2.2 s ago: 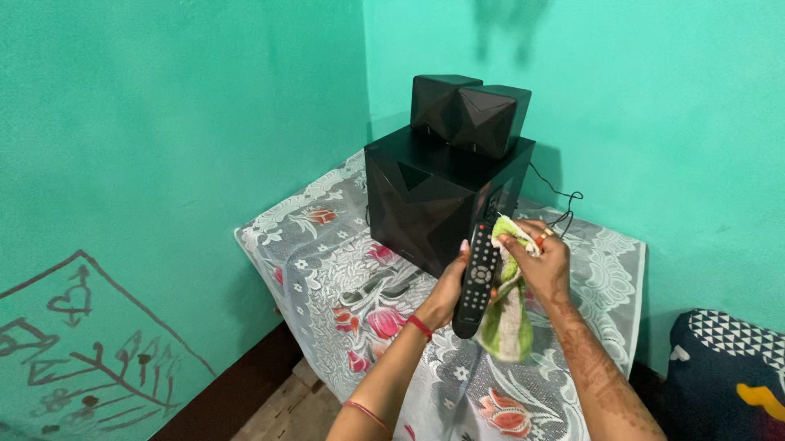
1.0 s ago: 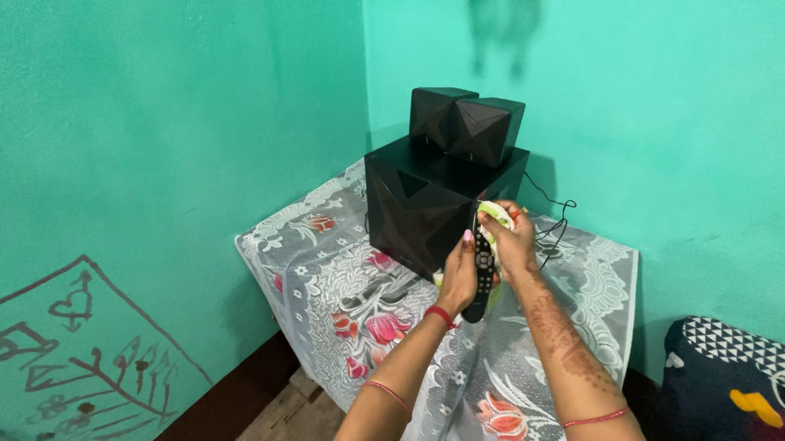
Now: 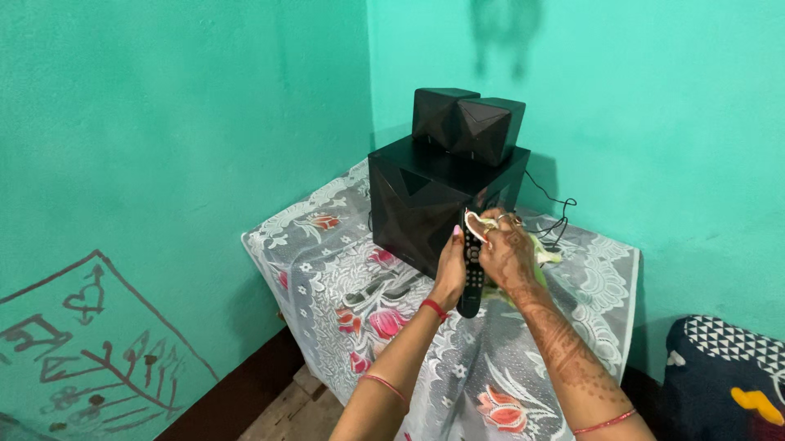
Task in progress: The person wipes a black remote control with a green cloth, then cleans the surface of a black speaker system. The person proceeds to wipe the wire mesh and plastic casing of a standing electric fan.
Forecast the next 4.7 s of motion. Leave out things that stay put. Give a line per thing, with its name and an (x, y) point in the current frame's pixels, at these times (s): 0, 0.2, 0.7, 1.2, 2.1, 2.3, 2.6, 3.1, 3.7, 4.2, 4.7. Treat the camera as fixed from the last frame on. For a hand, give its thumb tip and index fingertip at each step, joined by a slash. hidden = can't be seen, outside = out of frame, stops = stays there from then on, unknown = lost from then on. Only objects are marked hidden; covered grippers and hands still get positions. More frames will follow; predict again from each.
green and white striped cloth: (530, 255) (535, 254) (535, 262) (507, 283) (499, 285) (505, 294) (508, 301) (539, 273) (507, 299) (530, 285) (469, 330)
right hand: (487, 239)/(470, 218) (486, 242)/(471, 221) (484, 255)/(469, 230) (503, 231)/(490, 213) (499, 237)/(492, 220) (492, 243)/(478, 219) (494, 253)/(481, 237) (487, 253)/(483, 244) (503, 249)/(495, 232) (484, 276)/(466, 258) (488, 267)/(479, 248)

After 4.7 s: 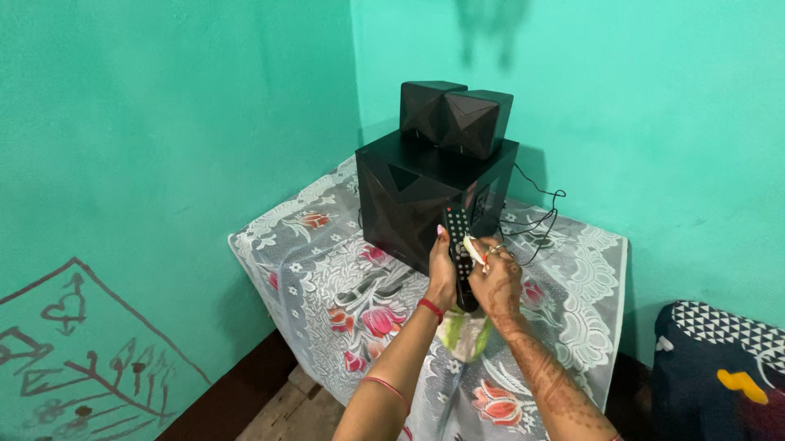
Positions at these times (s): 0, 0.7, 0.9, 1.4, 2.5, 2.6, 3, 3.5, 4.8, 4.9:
black remote control: (462, 258) (458, 251) (458, 251) (459, 253) (460, 249) (458, 249) (456, 249) (454, 243) (437, 235) (437, 234)
green and white striped cloth: (465, 322) (471, 313) (470, 263) (466, 318) (472, 329) (474, 328) (477, 311) (472, 320) (449, 314) (451, 321)
left hand: (439, 230)/(460, 231) (438, 223)/(465, 229) (439, 225)/(468, 234) (438, 227)/(459, 229) (436, 222)/(461, 228) (434, 224)/(458, 229) (432, 225)/(457, 226) (428, 221)/(453, 225) (403, 219)/(442, 222) (402, 217)/(441, 221)
right hand: (482, 259)/(473, 241) (475, 271)/(464, 249) (477, 275)/(456, 253) (483, 265)/(475, 249) (476, 281)/(458, 258) (476, 282)/(459, 260) (496, 259)/(479, 246) (474, 271)/(461, 251) (442, 288)/(441, 264) (442, 289)/(452, 268)

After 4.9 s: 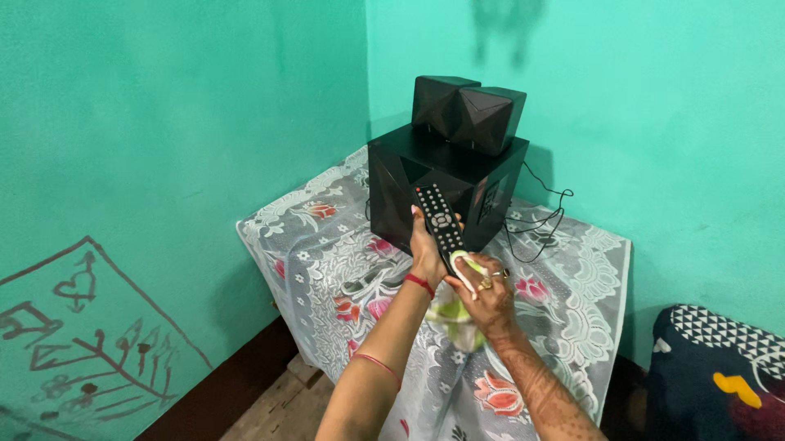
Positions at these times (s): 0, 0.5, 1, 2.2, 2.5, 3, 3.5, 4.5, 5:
black remote control: (444, 228) (454, 232) (469, 241) (448, 242) (474, 238) (490, 258) (475, 259) (464, 242) (477, 249)
green and white striped cloth: (456, 311) (468, 295) (505, 258) (461, 311) (486, 303) (504, 299) (496, 295) (495, 308) (501, 264)
left hand: (411, 210)/(449, 215) (444, 197)/(451, 199) (465, 219)/(471, 196) (437, 228)/(425, 216) (456, 218)/(443, 219) (493, 240)/(486, 254) (464, 218)/(486, 226) (462, 213)/(478, 227) (467, 208)/(500, 241)
right hand: (448, 280)/(459, 259) (488, 254)/(493, 239) (499, 208)/(480, 176) (465, 295)/(461, 256) (477, 254)/(480, 224) (512, 229)/(511, 216) (493, 255)/(477, 234) (498, 293)/(485, 281) (500, 221)/(493, 195)

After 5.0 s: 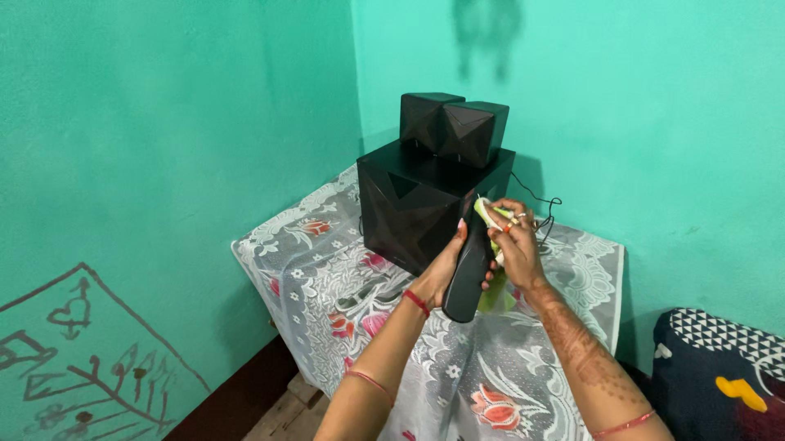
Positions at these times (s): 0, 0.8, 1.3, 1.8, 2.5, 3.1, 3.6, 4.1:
black remote control: (471, 261) (455, 257) (441, 259) (433, 264) (443, 247) (431, 253) (440, 238) (458, 204)
green and white striped cloth: (495, 276) (482, 319) (451, 340) (451, 340) (459, 312) (458, 334) (482, 335) (470, 293)
left hand: (459, 221)/(493, 252) (440, 215)/(472, 230) (414, 227)/(442, 236) (397, 234)/(426, 242) (426, 228)/(451, 241) (411, 227)/(440, 232) (432, 209)/(397, 217) (431, 196)/(403, 179)
right hand: (492, 233)/(484, 207) (469, 260)/(468, 237) (443, 306)/(448, 272) (451, 296)/(454, 278) (464, 292)/(458, 272) (484, 285)/(494, 284) (452, 270)/(460, 245) (487, 217)/(494, 207)

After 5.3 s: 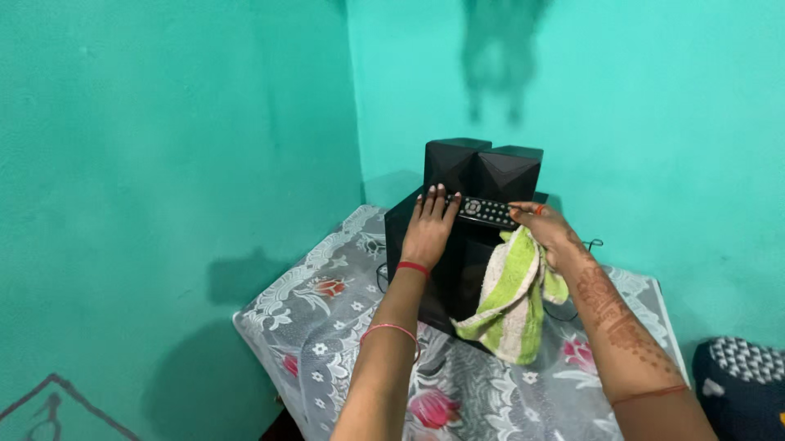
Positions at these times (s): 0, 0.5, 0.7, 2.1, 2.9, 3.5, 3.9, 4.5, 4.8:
black remote control: (478, 209) (482, 214) (478, 219) (470, 217) (456, 212) stops
green and white striped cloth: (512, 298) (569, 308) (529, 304) (580, 319) (625, 323) (661, 309) (640, 299) (601, 295) (596, 271)
left hand: (444, 218)/(456, 190) (452, 218)/(462, 199) (450, 220)/(459, 204) (506, 224)/(491, 196) (572, 258)/(560, 227) (567, 256)/(545, 229) (562, 258)/(544, 231) (558, 266)/(542, 239) (559, 258)/(539, 233)
right hand: (512, 212)/(507, 209) (510, 232)/(519, 208) (504, 233)/(509, 224) (573, 244)/(573, 223) (620, 257)/(613, 231) (661, 245)/(650, 222) (651, 241)/(653, 216) (601, 232)/(620, 221) (589, 216)/(604, 205)

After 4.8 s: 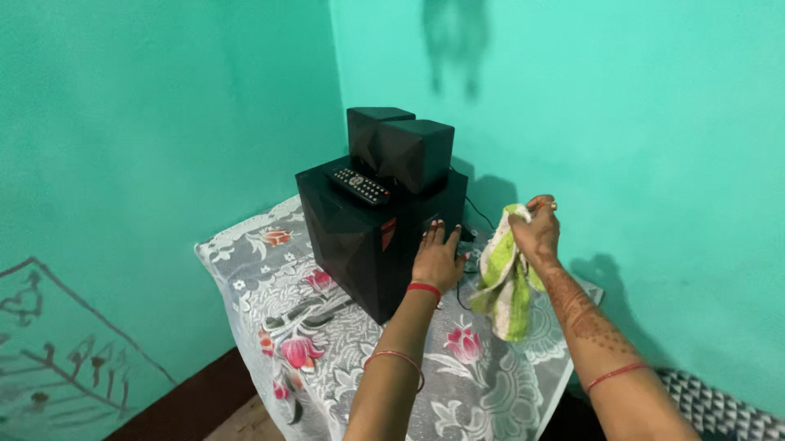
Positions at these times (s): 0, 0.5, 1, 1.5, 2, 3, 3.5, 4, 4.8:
green and white striped cloth: (507, 276) (495, 255) (527, 244) (533, 251) (537, 238) (490, 269) (499, 268) (506, 243) (440, 315)
black power cord: (470, 261) (470, 261) (470, 261) (470, 261) (486, 262) (462, 249) (471, 246) (484, 200) (406, 232)
left hand: (467, 255)/(456, 224) (468, 254)/(447, 217) (475, 239)/(457, 207) (469, 220)/(464, 194) (482, 220)/(479, 203) (472, 256)/(467, 255) (470, 257)/(464, 253) (466, 250)/(461, 238) (413, 246)/(415, 244)
right hand: (514, 216)/(534, 206) (532, 212)/(553, 210) (559, 195)/(560, 192) (542, 192)/(536, 196) (532, 178)/(525, 184) (466, 246)/(466, 248) (469, 230)/(469, 230) (487, 191)/(488, 188) (413, 256)/(404, 262)

